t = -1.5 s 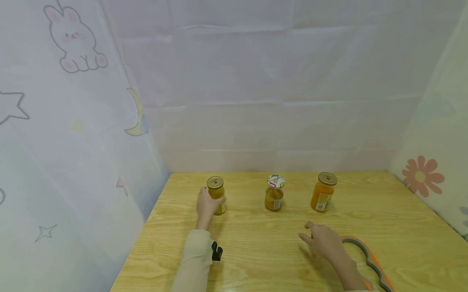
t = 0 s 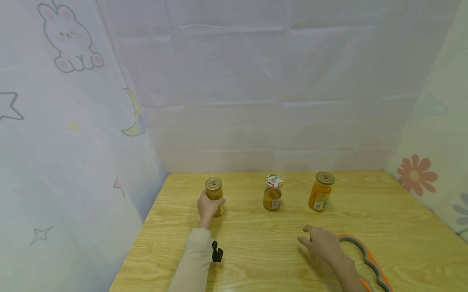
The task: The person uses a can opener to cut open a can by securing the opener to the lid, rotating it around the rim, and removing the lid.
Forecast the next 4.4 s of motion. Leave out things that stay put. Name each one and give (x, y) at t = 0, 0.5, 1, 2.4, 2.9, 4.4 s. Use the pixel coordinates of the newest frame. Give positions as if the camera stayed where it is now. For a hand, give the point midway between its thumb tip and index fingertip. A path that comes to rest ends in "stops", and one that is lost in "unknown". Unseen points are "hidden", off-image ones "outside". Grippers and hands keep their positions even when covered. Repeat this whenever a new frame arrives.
yellow glass jar with gold lid: (215, 196) (216, 202) (227, 209) (272, 239) (277, 242) (277, 245)
left hand: (223, 196) (225, 202) (235, 210) (282, 241) (287, 246) (289, 248)

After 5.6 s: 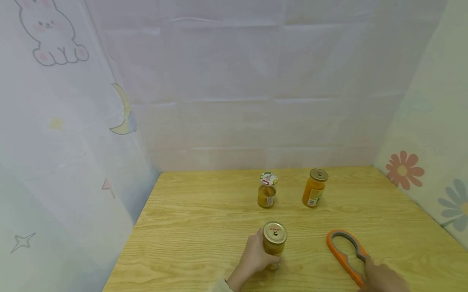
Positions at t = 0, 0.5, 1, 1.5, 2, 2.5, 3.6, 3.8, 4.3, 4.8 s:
orange and gray jar opener: hidden hidden (352, 257) (352, 250) (328, 238) (304, 229) (282, 230) (282, 230) (281, 233) (284, 236)

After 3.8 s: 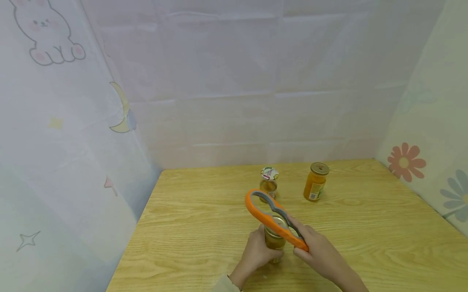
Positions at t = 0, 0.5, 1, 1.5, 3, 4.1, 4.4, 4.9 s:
orange and gray jar opener: (283, 225) (282, 227) (286, 230) stops
right hand: (296, 233) (296, 228) (298, 227) (297, 226) (291, 227) (287, 225) (288, 230) (285, 222)

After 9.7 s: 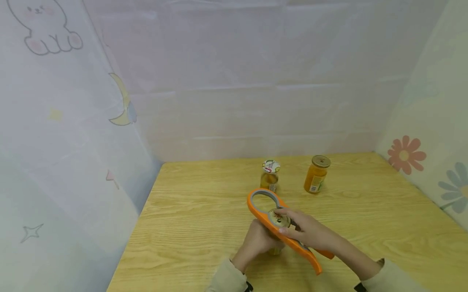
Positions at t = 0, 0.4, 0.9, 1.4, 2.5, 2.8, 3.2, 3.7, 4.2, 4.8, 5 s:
right hand: (282, 220) (286, 213) (288, 213) (286, 214) (288, 221) (288, 228) (286, 216) (283, 213) stops

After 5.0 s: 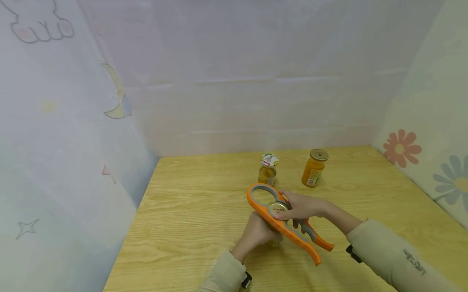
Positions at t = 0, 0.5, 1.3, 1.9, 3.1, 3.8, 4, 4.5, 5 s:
right hand: (281, 205) (273, 206) (278, 199) (282, 218) (283, 222) (283, 219) (284, 211) (292, 220) (292, 220)

